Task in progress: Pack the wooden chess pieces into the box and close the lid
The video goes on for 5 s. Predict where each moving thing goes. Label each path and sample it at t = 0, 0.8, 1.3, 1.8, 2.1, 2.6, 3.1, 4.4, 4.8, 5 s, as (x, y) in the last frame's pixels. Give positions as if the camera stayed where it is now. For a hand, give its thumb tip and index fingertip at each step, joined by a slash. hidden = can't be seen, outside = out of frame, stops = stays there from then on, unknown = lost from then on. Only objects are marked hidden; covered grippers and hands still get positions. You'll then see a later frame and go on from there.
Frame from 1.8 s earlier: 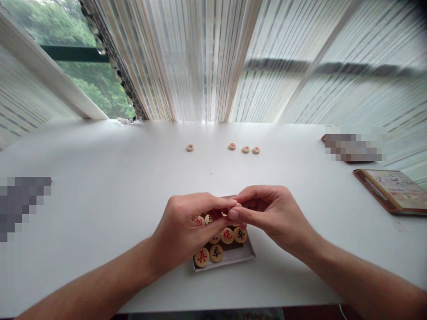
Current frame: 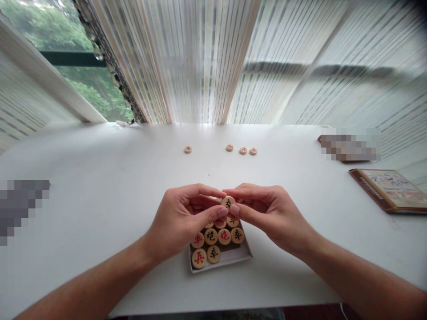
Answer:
left hand: (234, 213)/(229, 201) (232, 218)/(229, 201) (230, 210)/(230, 192) (228, 210)/(228, 195) (226, 209)/(226, 193) (228, 211)/(227, 193) (230, 214)/(231, 193) (233, 217)/(236, 200) (232, 220)/(236, 200) (233, 221)/(235, 202)
right hand: (227, 216)/(221, 195) (226, 217)/(221, 196) (228, 214)/(224, 192) (227, 210)/(226, 190) (227, 211)/(227, 191) (226, 214)/(221, 193) (226, 208)/(229, 226) (224, 221)/(220, 209) (228, 213)/(221, 213) (227, 216)/(221, 216)

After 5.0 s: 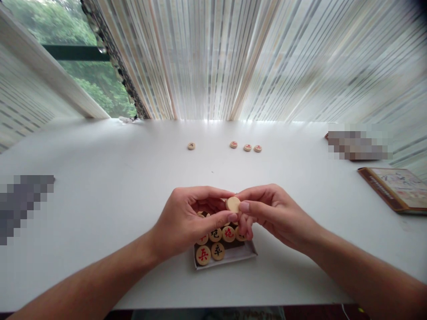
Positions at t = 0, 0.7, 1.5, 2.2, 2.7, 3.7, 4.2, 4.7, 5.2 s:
round wooden chess piece with black character: (234, 205) (232, 209) (222, 252) (219, 253) stops
round wooden chess piece with red character: (258, 148) (258, 148) (258, 148) (258, 148) (258, 148) (258, 148) (258, 148) (256, 149) (257, 164)
left hand: (238, 220)/(240, 200) (225, 210)/(232, 209) (211, 197)/(226, 194) (212, 197)/(226, 195) (210, 197)/(225, 194) (201, 181)/(206, 181) stops
right hand: (233, 214)/(226, 214) (230, 222)/(220, 201) (224, 261)/(218, 252) (226, 255)/(220, 260) (228, 244)/(224, 252) (244, 176)/(250, 187) (258, 163)/(257, 165) (253, 163)/(254, 149) (256, 171)/(254, 158)

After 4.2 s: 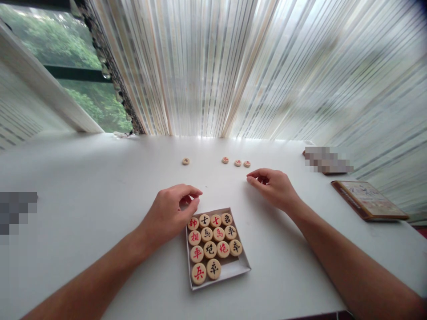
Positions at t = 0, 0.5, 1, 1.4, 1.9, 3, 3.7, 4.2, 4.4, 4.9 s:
round wooden chess piece with red character: (247, 164) (246, 164) (247, 179) (245, 182) (224, 224) (226, 215) (228, 220) (227, 217) (228, 216) (231, 221)
left hand: (197, 199)/(202, 198) (197, 199)/(203, 198) (198, 199)/(202, 198) (199, 201)/(205, 198) (227, 222)/(225, 217) (224, 219)/(229, 218) (227, 223)/(234, 220) (230, 224)/(232, 208) (230, 225)/(233, 207) (230, 230)/(237, 214)
right hand: (249, 178)/(247, 179) (244, 178)/(244, 164) (247, 185)/(245, 173) (244, 182)/(244, 182) (226, 232)/(220, 217) (228, 221)/(224, 215) (229, 228)/(226, 221) (234, 218)/(224, 212) (231, 223)/(226, 212) (228, 243)/(229, 221)

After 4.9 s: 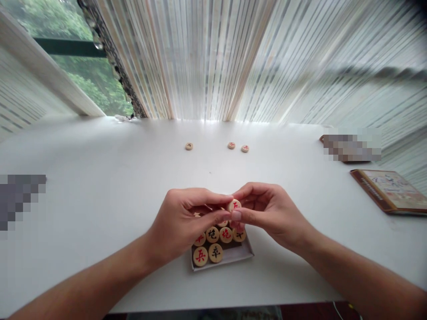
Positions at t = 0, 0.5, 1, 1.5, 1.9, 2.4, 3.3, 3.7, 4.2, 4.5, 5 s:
round wooden chess piece with red character: (235, 207) (233, 204) (235, 204) (239, 205) (238, 205) (231, 204) (230, 199) (230, 199) (233, 208) stops
left hand: (234, 216)/(242, 200) (234, 213)/(237, 200) (238, 207)/(233, 200) (239, 214)/(243, 209) (245, 226)/(236, 205) (237, 220)/(234, 203) (228, 206)/(228, 191) (231, 207)/(233, 197) (233, 219)/(244, 200) (235, 223)/(249, 202) (239, 220)/(245, 201)
right hand: (231, 229)/(232, 207) (233, 203)/(225, 197) (233, 227)/(224, 195) (232, 219)/(228, 200) (232, 218)/(226, 196) (234, 217)/(230, 194) (231, 214)/(229, 190) (228, 212)/(224, 203) (227, 233)/(229, 213) (226, 222)/(234, 219) (232, 227)/(232, 213)

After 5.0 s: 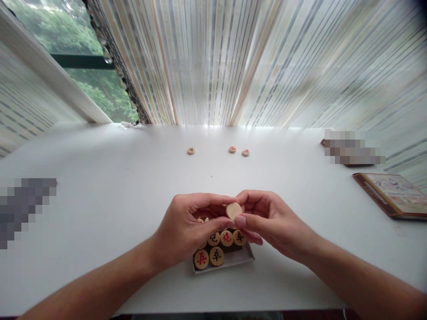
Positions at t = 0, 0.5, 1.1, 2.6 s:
round wooden chess piece with red character: (234, 211) (235, 216) (231, 211) (235, 263)
left hand: (239, 222)/(245, 204) (241, 229)/(248, 211) (230, 215)/(228, 211) (208, 203)/(225, 204)
right hand: (232, 230)/(233, 216) (229, 228)/(238, 223) (229, 231)/(223, 212) (239, 263)/(232, 270)

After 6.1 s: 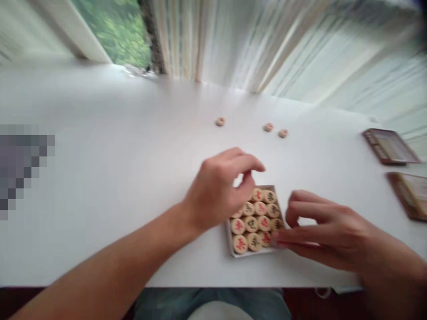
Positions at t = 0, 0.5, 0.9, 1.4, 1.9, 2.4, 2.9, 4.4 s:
left hand: (250, 172)/(270, 176) (244, 171)/(261, 172) (244, 171)/(262, 172) (245, 172)/(264, 174) (247, 172)/(264, 175) (248, 172)/(266, 175) (240, 166)/(255, 167) (232, 155)/(239, 155)

